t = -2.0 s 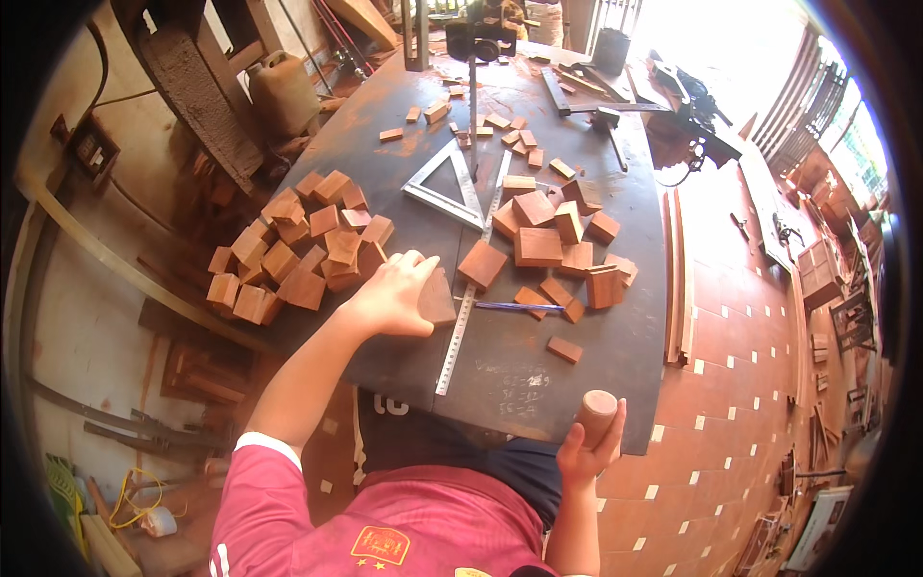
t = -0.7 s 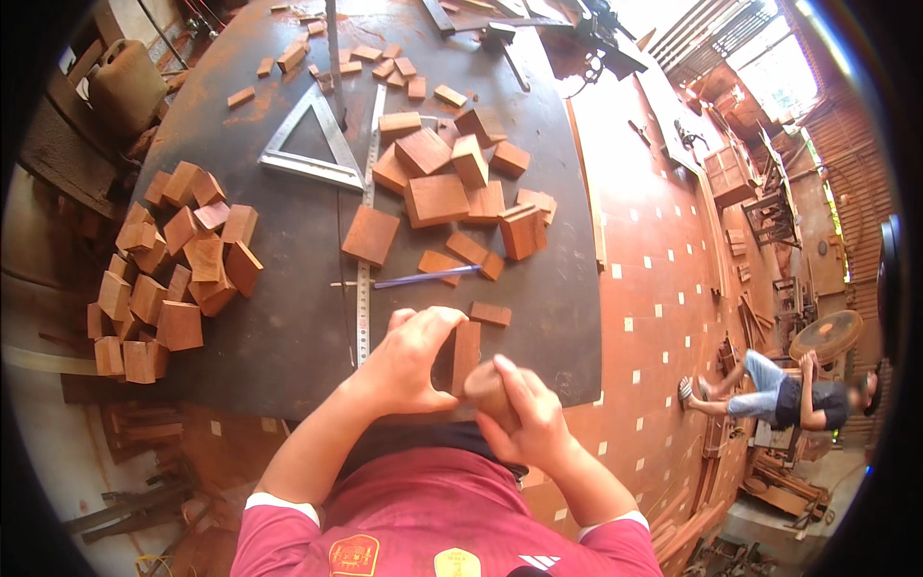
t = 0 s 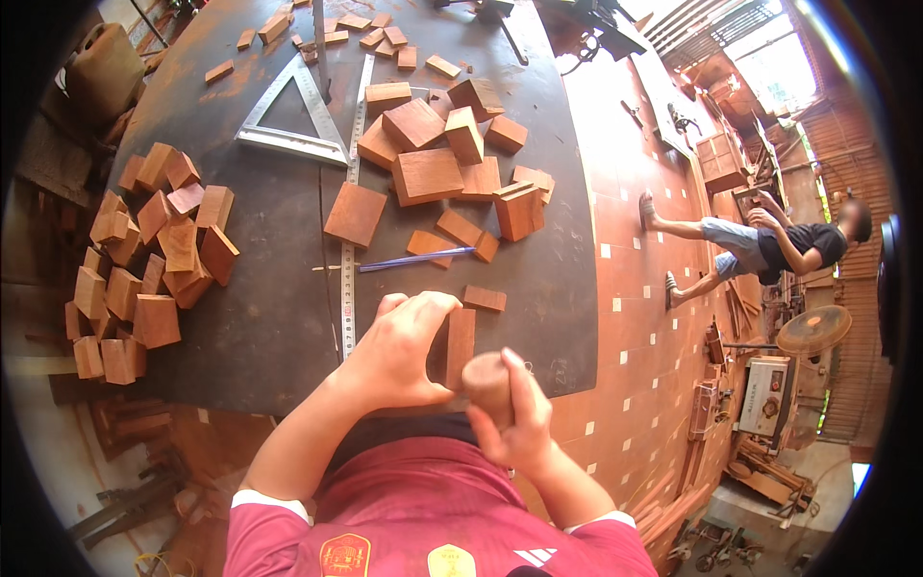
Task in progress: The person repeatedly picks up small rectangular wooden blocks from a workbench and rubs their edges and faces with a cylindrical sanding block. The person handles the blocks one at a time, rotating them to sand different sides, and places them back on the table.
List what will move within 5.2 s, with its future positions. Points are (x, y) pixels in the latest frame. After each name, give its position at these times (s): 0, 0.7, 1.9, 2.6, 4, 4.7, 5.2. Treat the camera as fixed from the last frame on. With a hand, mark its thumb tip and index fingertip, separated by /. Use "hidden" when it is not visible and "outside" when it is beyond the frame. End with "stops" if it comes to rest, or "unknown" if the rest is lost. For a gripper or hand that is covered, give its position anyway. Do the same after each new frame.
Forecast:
cylindrical sanding block: (489, 387) (495, 332) (496, 329) (500, 389) (500, 335) (503, 383) (501, 364)
right hand: (466, 403)/(503, 345) (473, 347)/(519, 289) (473, 343)/(524, 287) (475, 402)/(521, 353) (477, 348)/(523, 291) (480, 393)/(525, 341) (478, 375)/(527, 318)

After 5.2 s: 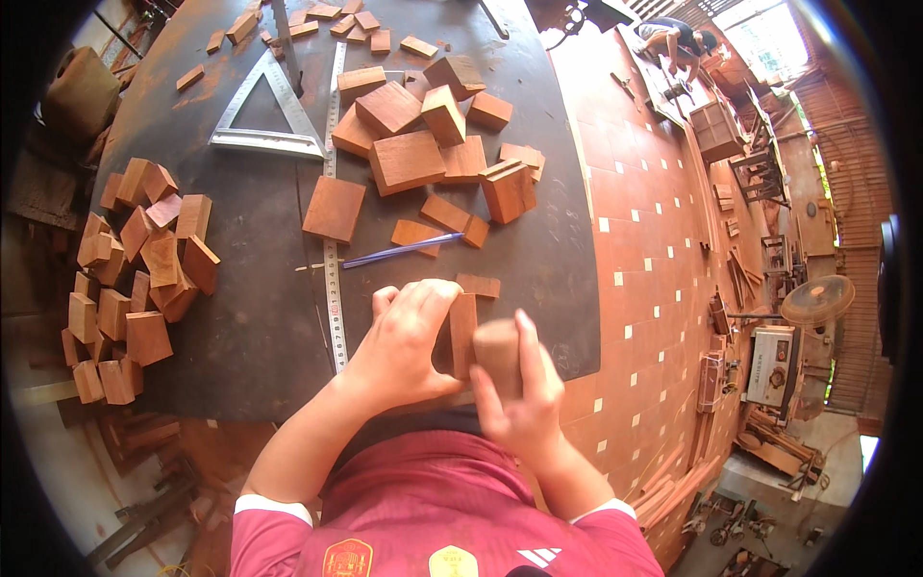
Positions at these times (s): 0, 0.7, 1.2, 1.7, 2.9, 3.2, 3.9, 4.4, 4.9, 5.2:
cylindrical sanding block: (499, 356) (498, 370) (500, 373) (505, 360) (502, 359) (501, 323) (501, 339) (499, 309) (493, 310) (498, 367)
right hand: (476, 368)/(523, 307) (473, 384)/(519, 325) (480, 382)/(524, 326) (482, 369)/(527, 311) (479, 366)/(529, 313) (481, 334)/(523, 277) (484, 347)/(524, 291) (480, 322)/(523, 263) (477, 325)/(521, 265) (476, 369)/(524, 315)

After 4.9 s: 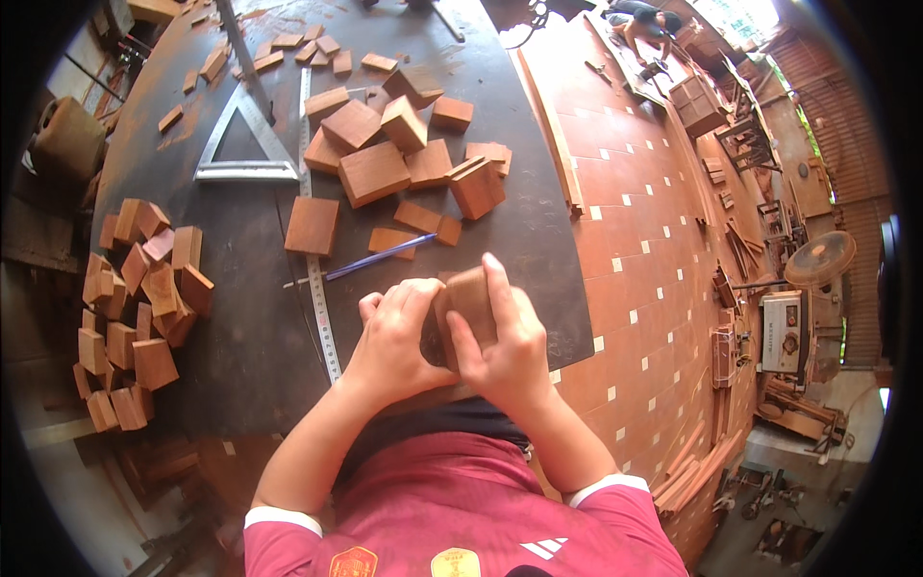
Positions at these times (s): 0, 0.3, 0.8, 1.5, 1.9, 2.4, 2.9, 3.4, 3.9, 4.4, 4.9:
rectangular wooden block: (444, 326) (446, 328) (425, 326) (398, 298) (424, 333) (426, 339) (429, 341) (440, 338) stops
cylindrical sanding block: (472, 304) (483, 360) (521, 329) (535, 368) (475, 345) (465, 336) (463, 319) (479, 329) (483, 364) stops
left hand: (455, 362)/(440, 289) (451, 366)/(439, 289) (442, 353)/(401, 281) (398, 315)/(374, 313) (440, 378)/(413, 292) (428, 375)/(435, 296) (442, 376)/(437, 299) (442, 374)/(437, 296) (447, 377)/(438, 298) stops
right hand: (459, 321)/(493, 257) (463, 365)/(501, 305) (502, 337)/(539, 285) (512, 377)/(549, 324) (456, 363)/(497, 300) (440, 358)/(492, 295) (440, 340)/(490, 273) (453, 346)/(502, 287) (456, 372)/(505, 311) (461, 384)/(509, 323) (456, 375)/(508, 314)

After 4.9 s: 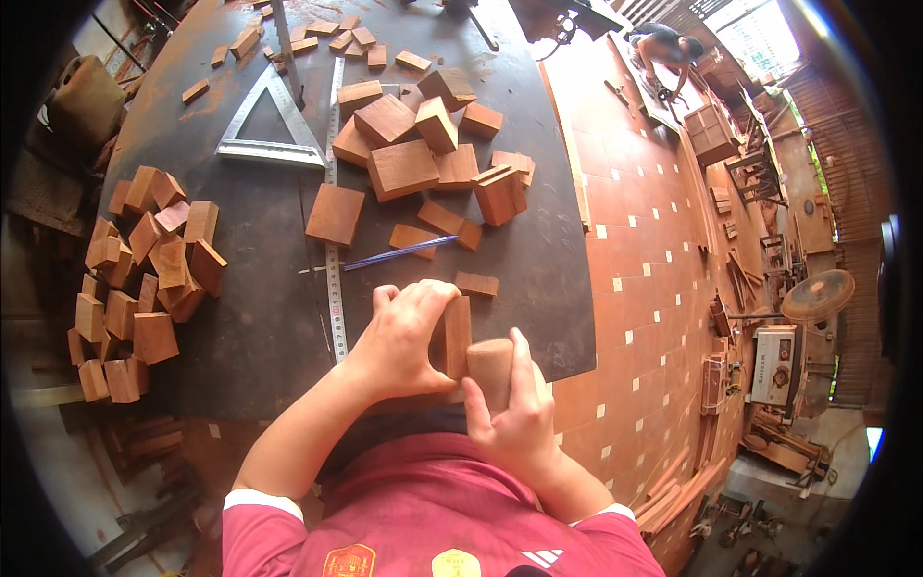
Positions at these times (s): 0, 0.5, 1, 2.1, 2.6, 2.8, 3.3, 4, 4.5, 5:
cylindrical sanding block: (492, 374) (486, 352) (484, 329) (497, 339) (495, 311) (478, 366) (479, 361) (483, 368) (478, 350) (487, 314)
left hand: (459, 377)/(455, 295) (457, 372)/(456, 295) (457, 373)/(456, 294) (456, 369)/(457, 293) (444, 375)/(457, 283) (439, 375)/(455, 283) (447, 372)/(462, 290) stops
right hand: (464, 376)/(521, 320) (462, 359)/(515, 302) (460, 347)/(508, 292) (475, 350)/(515, 295) (474, 342)/(501, 280) (466, 385)/(483, 326) (476, 375)/(480, 319) (478, 390)/(476, 331) (478, 375)/(479, 313) (480, 351)/(483, 288)

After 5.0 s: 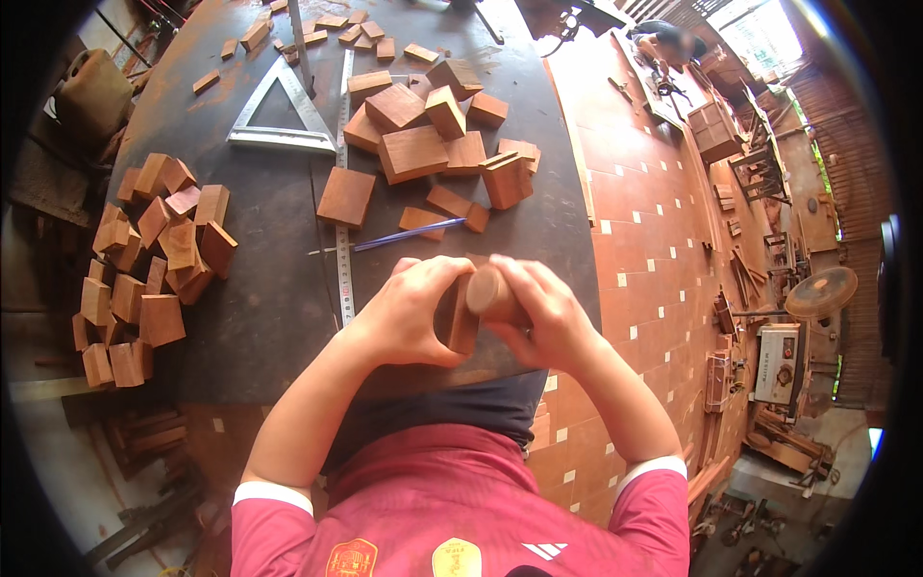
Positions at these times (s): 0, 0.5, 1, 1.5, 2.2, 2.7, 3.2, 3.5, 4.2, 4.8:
rectangular wooden block: (459, 317) (466, 305) (458, 302) (448, 307) (443, 293) (450, 293) (447, 302) (442, 286) (436, 280) (442, 270)
cylindrical sanding block: (495, 294) (489, 342) (499, 345) (533, 328) (532, 332) (539, 327) (523, 319) (515, 315) (452, 319) (445, 326)
left hand: (459, 350)/(470, 268) (459, 353)/(473, 270) (467, 348)/(468, 256) (456, 333)/(443, 273) (438, 322)/(430, 277) (449, 326)/(449, 263) (457, 332)/(463, 259) (447, 310)/(436, 268) (440, 312)/(447, 265) (440, 309)/(444, 256)
right hand: (488, 332)/(491, 267) (483, 370)/(479, 307) (493, 370)/(506, 309) (511, 344)/(548, 292) (507, 344)/(551, 300) (508, 342)/(555, 296) (494, 339)/(543, 280) (490, 334)/(537, 266) (441, 334)/(474, 268) (428, 345)/(454, 281)

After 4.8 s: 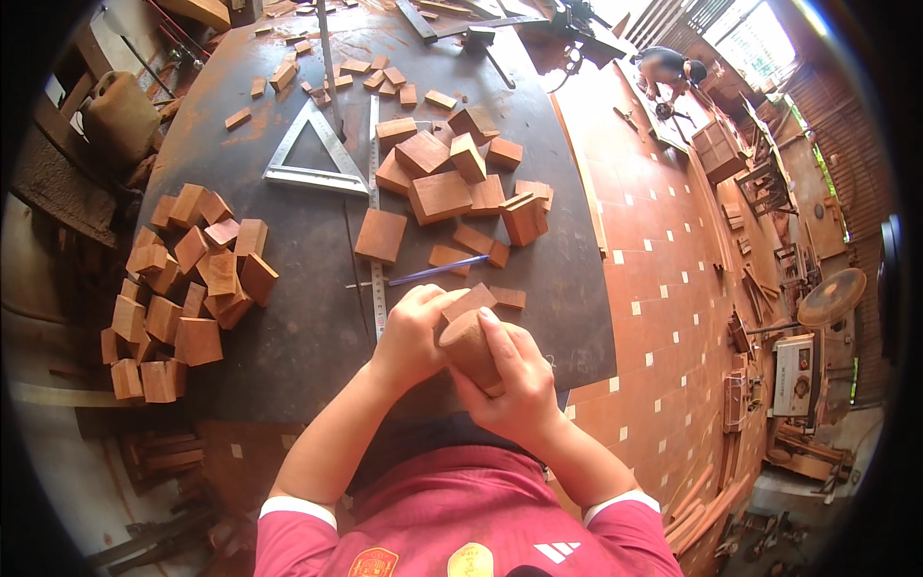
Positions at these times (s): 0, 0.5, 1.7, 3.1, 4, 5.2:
rectangular wooden block: (467, 303) (462, 326) (472, 320) (470, 334) (470, 322) (459, 338)
cylindrical sanding block: (473, 352) (525, 362) (504, 360) (519, 354) (500, 347) (500, 338)
left hand: (465, 339)/(469, 290) (481, 355)/(467, 287) (482, 349)/(475, 283) (486, 350)/(466, 306) (472, 341)/(468, 317) (479, 345)/(464, 334)
right hand: (457, 370)/(481, 311) (500, 383)/(537, 324) (481, 372)/(532, 324) (487, 370)/(545, 316) (479, 360)/(518, 298) (482, 361)/(522, 306)

